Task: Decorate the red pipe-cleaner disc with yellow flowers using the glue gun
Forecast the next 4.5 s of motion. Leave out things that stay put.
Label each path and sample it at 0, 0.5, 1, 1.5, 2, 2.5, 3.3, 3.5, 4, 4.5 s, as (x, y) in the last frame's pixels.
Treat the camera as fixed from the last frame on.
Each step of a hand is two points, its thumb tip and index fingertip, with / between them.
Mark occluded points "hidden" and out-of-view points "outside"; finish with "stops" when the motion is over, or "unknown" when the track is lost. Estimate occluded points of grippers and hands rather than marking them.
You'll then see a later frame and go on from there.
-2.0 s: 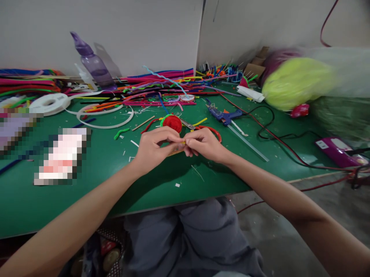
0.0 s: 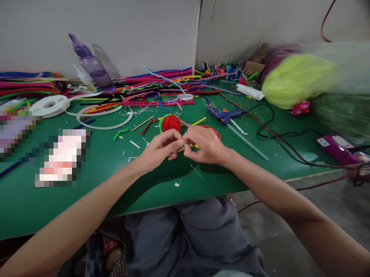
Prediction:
small yellow pipe-cleaner flower: (184, 144) (180, 135) (181, 136) (182, 140) (182, 142) (180, 135) (183, 142) stops
left hand: (185, 142)/(181, 146) (179, 134)/(173, 141) (181, 136)/(174, 141) (184, 141)/(175, 146) (184, 140)/(175, 145) (179, 137)/(176, 143) (184, 143)/(180, 147) (183, 145)/(180, 147) (184, 144)/(181, 149) (186, 145)/(179, 151)
right hand: (187, 143)/(187, 148) (181, 140)/(178, 136) (182, 137)/(181, 139) (180, 135)/(192, 146) (181, 134)/(193, 145) (179, 138)/(186, 149) (182, 143)/(196, 147) (183, 144)/(198, 147) (184, 144)/(197, 147) (182, 140)/(188, 147)

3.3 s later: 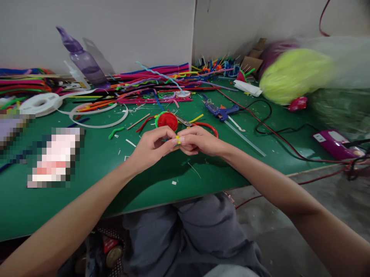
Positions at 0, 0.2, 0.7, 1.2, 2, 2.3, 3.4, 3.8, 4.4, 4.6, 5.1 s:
left hand: (179, 141)/(176, 146) (179, 143)/(176, 146) (179, 142)/(177, 147) (181, 143)/(175, 149) (178, 143)/(178, 139) (179, 143)/(181, 142) (179, 139)/(175, 138) (179, 141)/(175, 139) (176, 143)/(172, 145) (175, 145)/(174, 147) (177, 146)/(176, 149)
right hand: (178, 141)/(192, 145) (178, 142)/(194, 144) (180, 142)/(193, 145) (178, 138)/(184, 145) (177, 138)/(186, 144) (179, 139)/(187, 146) (177, 133)/(183, 139) (177, 136)/(184, 141) (178, 138)/(185, 144) (179, 142)/(184, 147) (183, 144)/(188, 148)

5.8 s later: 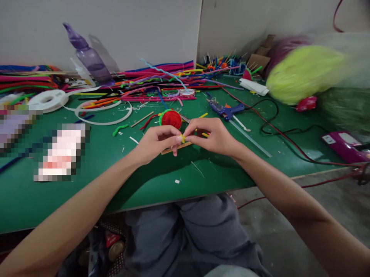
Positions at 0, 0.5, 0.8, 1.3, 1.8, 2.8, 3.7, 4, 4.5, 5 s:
left hand: (184, 139)/(181, 142) (183, 139)/(176, 144) (183, 144)/(171, 147) (183, 146)/(171, 147) (183, 143)/(174, 147) (183, 138)/(180, 138) (181, 141)/(181, 141) (177, 140)/(181, 139) (178, 143)/(182, 136) (176, 141)/(176, 135)
right hand: (185, 139)/(186, 139) (182, 145)/(180, 137) (180, 148)/(178, 144) (182, 147)/(180, 147) (183, 145)/(179, 141) (181, 139)/(184, 140) (187, 140)/(187, 144) (186, 138)/(184, 141) (187, 140)/(190, 148) (185, 137)/(184, 143)

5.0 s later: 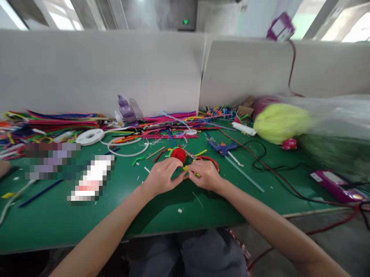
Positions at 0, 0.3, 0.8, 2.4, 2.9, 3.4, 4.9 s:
small yellow pipe-cleaner flower: (186, 168) (185, 169) (181, 176) (174, 173) (173, 173) (174, 174) (178, 178)
left hand: (183, 172)/(184, 167) (182, 173)/(181, 174) (180, 176)/(178, 186) (171, 174)/(172, 181) (171, 174)/(172, 181) (171, 174)/(172, 180) (176, 175)/(175, 185)
right hand: (190, 169)/(190, 174) (189, 170)/(186, 172) (185, 178)/(186, 181) unknown

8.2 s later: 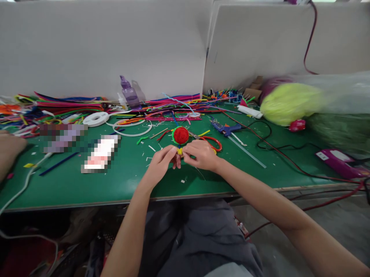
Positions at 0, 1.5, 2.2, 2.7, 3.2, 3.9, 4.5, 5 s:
small yellow pipe-cleaner flower: (180, 152) (179, 153) (180, 159) (183, 158) (180, 149) (180, 152) (179, 148) (182, 152)
left hand: (178, 149)/(180, 159) (180, 152)/(178, 162) (183, 155)/(179, 165) (184, 156)/(180, 167) (180, 149)/(182, 156) (181, 150)/(182, 156) (180, 149)/(179, 156) (183, 152)/(180, 159)
right hand: (184, 152)/(185, 157) (181, 152)/(176, 153) (180, 156)/(183, 162) (183, 155)/(185, 161) (180, 153)/(182, 152) (182, 150)/(181, 154) (183, 144)/(184, 151) (181, 148)/(187, 156)

